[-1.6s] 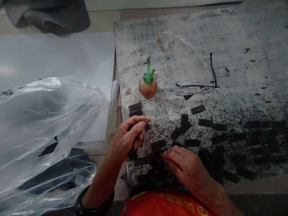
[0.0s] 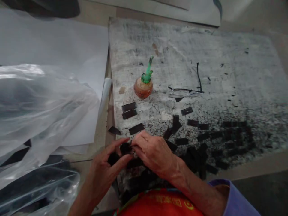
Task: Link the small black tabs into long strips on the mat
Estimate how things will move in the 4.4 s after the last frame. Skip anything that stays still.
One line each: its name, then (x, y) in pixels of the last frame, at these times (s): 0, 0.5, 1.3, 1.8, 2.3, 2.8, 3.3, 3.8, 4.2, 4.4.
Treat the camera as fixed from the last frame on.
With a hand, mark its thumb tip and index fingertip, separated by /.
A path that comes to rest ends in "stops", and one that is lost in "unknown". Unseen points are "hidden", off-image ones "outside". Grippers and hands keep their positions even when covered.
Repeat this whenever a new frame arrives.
bunch of black tabs: (114, 158) (155, 160) hidden hidden hidden hidden hidden hidden hidden hidden
left hand: (130, 154)/(127, 141) (165, 156)/(165, 164) (182, 133)/(189, 124) (172, 128)/(184, 115) (171, 127)/(183, 114) (170, 127)/(181, 114) (170, 125)/(180, 114) (171, 125)/(180, 114) (175, 120)/(179, 113) (171, 115)/(173, 109)
right hand: (135, 147)/(133, 147) (171, 150)/(168, 151) (204, 113)/(203, 113) (193, 108)/(193, 108) (192, 108)/(192, 109) (191, 108)/(190, 109) (191, 107)/(191, 105) (195, 115)/(189, 109) (190, 120)/(185, 110) (190, 121)/(183, 111)

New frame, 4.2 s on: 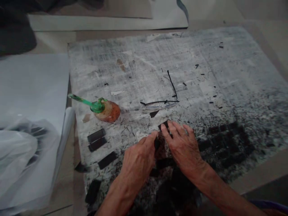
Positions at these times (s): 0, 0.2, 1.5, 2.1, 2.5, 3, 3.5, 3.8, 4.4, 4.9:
bunch of black tabs: hidden hidden hidden (126, 173) (118, 170) (121, 169) (120, 169) (107, 176) (104, 204) (105, 202)
small black tab: hidden (148, 173) (148, 173) (148, 173) (148, 173) (137, 168) (144, 161) (137, 165) hidden hidden
small black tab: hidden hidden (148, 159) (136, 159) (127, 154) (125, 160) stops
left hand: (150, 143)/(156, 132) (139, 142)/(144, 133) (140, 167)/(142, 166) (132, 166)/(133, 170) (124, 161)/(125, 163) (124, 163)/(125, 165) (123, 164)/(125, 167) (120, 164)/(122, 171) (107, 175)/(107, 165) (110, 174)/(115, 166)
right hand: (169, 137)/(162, 126) (169, 138)/(160, 128) (160, 150)/(157, 149) (163, 143)/(162, 144) (150, 158)/(148, 158) (149, 166)/(147, 168) (156, 155)/(158, 155) (143, 169)/(142, 170) (123, 207)/(114, 211) (136, 164)/(135, 157)

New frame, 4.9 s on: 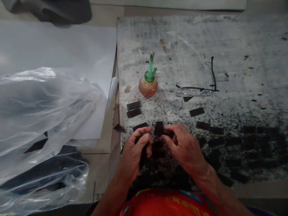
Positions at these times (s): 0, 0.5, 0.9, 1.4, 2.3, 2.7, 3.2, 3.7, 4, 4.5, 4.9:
bunch of black tabs: (144, 152) (146, 141) (147, 140) (145, 151) (143, 147) (144, 148) (143, 147) (142, 147) (142, 148) (146, 149) (141, 144)
left hand: (149, 133)/(150, 131) (156, 135)/(156, 131) (156, 135)/(157, 131) (152, 131)/(156, 131) (149, 129)/(150, 127) (149, 129)/(149, 126) (148, 130)/(148, 127) (147, 130)/(147, 127) (146, 130)/(147, 127) (147, 129)/(146, 124) (144, 127)/(145, 123)
right hand: (166, 135)/(165, 129) (163, 131)/(160, 121) (168, 128)/(169, 129) (174, 136)/(172, 136) (169, 131)/(172, 127) (167, 144)/(167, 141) (170, 139)/(173, 126) (184, 127)/(184, 119) (194, 123)/(192, 116) (160, 157)/(155, 150) (164, 156)/(165, 160)

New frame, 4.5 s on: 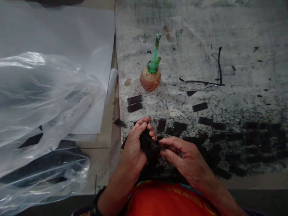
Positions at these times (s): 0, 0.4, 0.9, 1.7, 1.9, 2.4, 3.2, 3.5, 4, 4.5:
bunch of black tabs: (148, 144) (142, 139) (155, 145) hidden hidden hidden hidden hidden hidden hidden
left hand: (148, 124)/(148, 119) (145, 122)/(146, 118) (169, 144)/(171, 147) (157, 148)/(160, 140) (156, 147)/(161, 135) (155, 146)/(160, 134) stops
right hand: (161, 152)/(156, 145) (166, 151)/(167, 156) (175, 142)/(175, 143) (165, 127)/(163, 128) (165, 127)/(163, 128) (164, 127)/(162, 127) (164, 123)/(164, 124) stops

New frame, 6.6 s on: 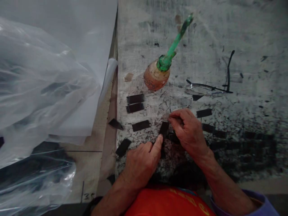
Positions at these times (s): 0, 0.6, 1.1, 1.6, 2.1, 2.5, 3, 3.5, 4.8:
bunch of black tabs: hidden hidden hidden (130, 152) (135, 158) (140, 155) (158, 149) (158, 148) hidden
left hand: (156, 149)/(161, 137) (155, 150)/(160, 139) (153, 149)/(156, 141) (144, 144)/(146, 138) (151, 151)/(152, 144) (155, 149)/(155, 144) (169, 146)/(168, 138) (168, 144)/(168, 137) (173, 141)/(173, 144)
right hand: (172, 119)/(170, 120) (167, 133)/(166, 128) (163, 136)/(165, 128) (167, 138)/(168, 134) (210, 119)/(201, 123) (196, 140)/(196, 139) (184, 140)/(183, 133) (182, 141)/(182, 133) (183, 143)/(183, 145)

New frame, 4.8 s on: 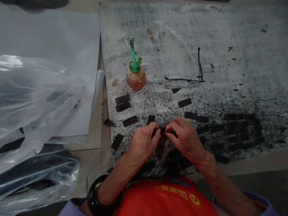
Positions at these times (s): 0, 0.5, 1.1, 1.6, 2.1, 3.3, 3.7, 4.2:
bunch of black tabs: hidden hidden (148, 133) (142, 136) hidden (111, 146) (121, 155) hidden
small black tab: hidden (174, 129) (165, 135) (161, 135) (162, 141) (152, 115) (153, 108) (153, 108)
left hand: (158, 130)/(159, 133) (158, 124)/(155, 131) (162, 131)/(162, 142) (157, 131)/(157, 141) (146, 156)/(156, 145) (125, 136)/(126, 129) (130, 148)/(133, 144) (136, 151)/(140, 147)
right hand: (168, 132)/(168, 133) (178, 132)/(182, 132) (169, 137)/(171, 130) (166, 138)/(165, 136) (180, 126)/(176, 124) (157, 119)/(155, 114) (146, 153)/(151, 151) (149, 147)/(148, 148)

